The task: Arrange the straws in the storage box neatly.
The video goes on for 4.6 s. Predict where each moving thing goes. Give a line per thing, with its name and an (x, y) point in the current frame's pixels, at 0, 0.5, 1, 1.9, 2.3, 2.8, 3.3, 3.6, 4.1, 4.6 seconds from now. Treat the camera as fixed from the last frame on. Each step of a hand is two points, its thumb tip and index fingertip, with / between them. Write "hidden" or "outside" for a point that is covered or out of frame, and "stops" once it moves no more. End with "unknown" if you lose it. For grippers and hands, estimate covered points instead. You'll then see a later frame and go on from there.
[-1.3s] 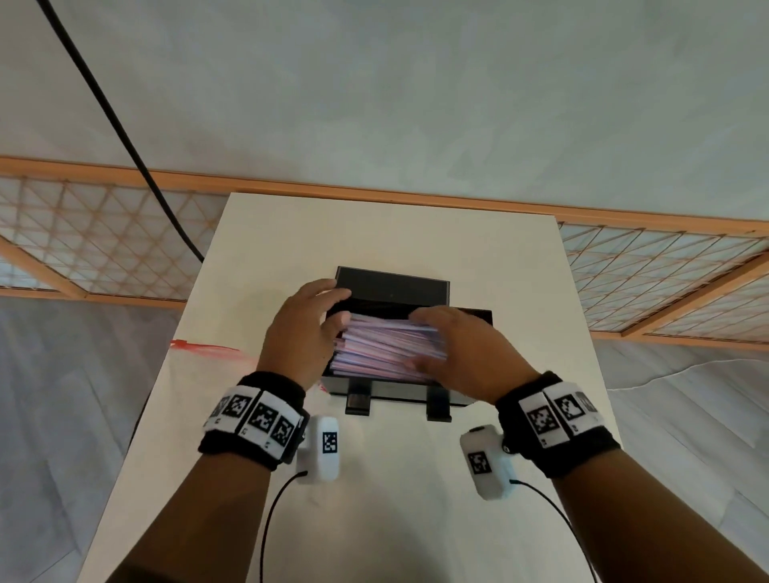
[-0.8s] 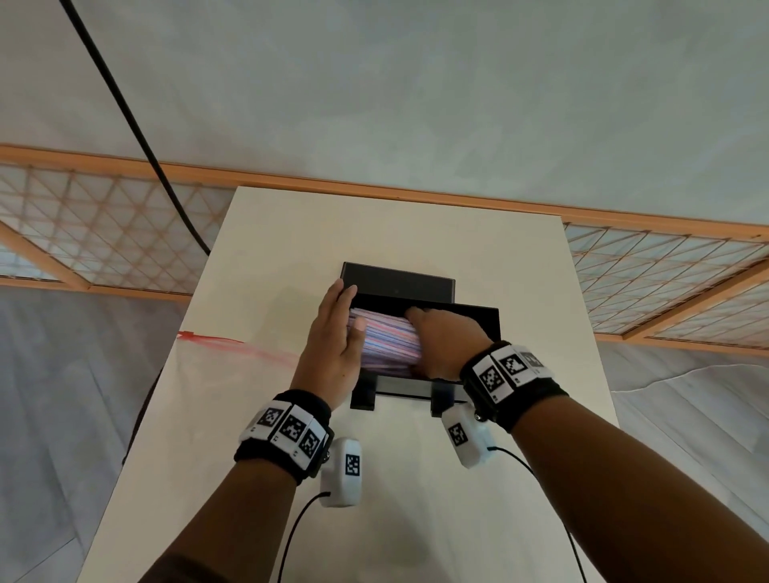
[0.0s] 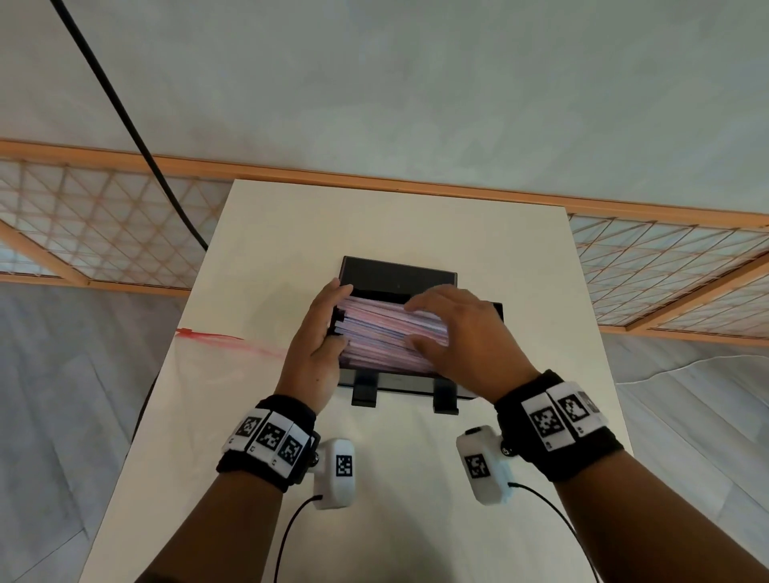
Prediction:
bundle of pink and blue straws: (393, 335) (415, 332) (415, 326) (406, 327) (403, 329) (401, 335) (401, 336) (405, 338) (417, 341) (412, 344)
left hand: (341, 340)/(354, 288) (356, 317)/(364, 293) (377, 321)/(387, 297) (376, 323)/(383, 304) (375, 323)/(384, 303) (374, 326)/(382, 305) (367, 343)/(377, 306) (367, 346)/(379, 314) (384, 347)/(384, 300) (359, 356)/(377, 318)
right hand: (407, 345)/(404, 309) (385, 397)/(393, 339) (387, 401)/(392, 351) (373, 384)/(371, 346) (375, 386)/(376, 359) (378, 395)/(377, 358) (374, 395)/(366, 332) (384, 376)/(383, 325) (447, 372)/(450, 312) (448, 370)/(442, 327)

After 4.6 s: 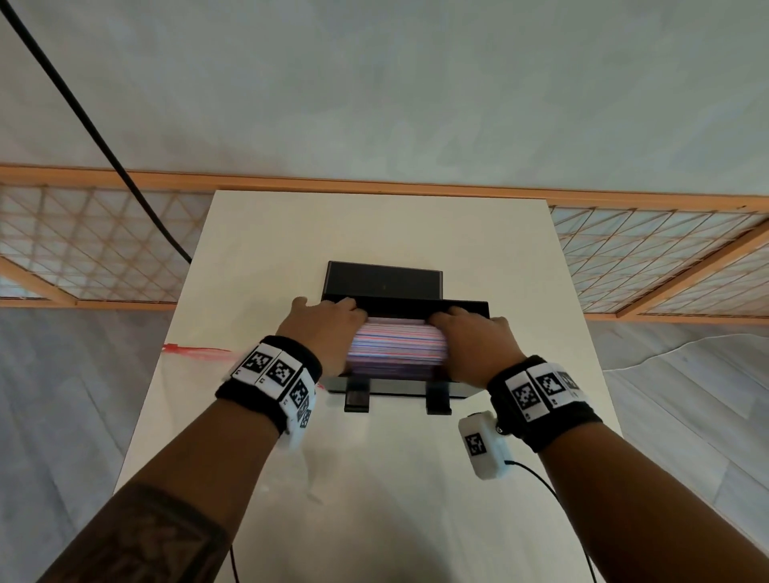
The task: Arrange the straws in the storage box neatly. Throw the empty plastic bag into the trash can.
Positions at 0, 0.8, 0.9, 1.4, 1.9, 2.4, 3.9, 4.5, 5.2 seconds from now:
clear plastic bag with red zip: (207, 380) (207, 380) (207, 380) (207, 380) (207, 380) (207, 380) (207, 380) (207, 380) outside
left hand: (346, 362)/(362, 322) (362, 362)/(365, 318) (353, 366)/(368, 314) (370, 357)/(356, 313) (301, 304)/(323, 294) (328, 329)/(321, 294) (292, 296)/(324, 288) (279, 447)/(209, 378) (52, 491)/(50, 464)
right hand: (435, 369)/(427, 327) (434, 369)/(430, 314) (435, 372)/(426, 314) (426, 368)/(441, 315) (490, 323)/(489, 302) (459, 326)/(457, 302) (476, 314)/(478, 289) (476, 391)/(475, 358) (62, 517)/(39, 474)

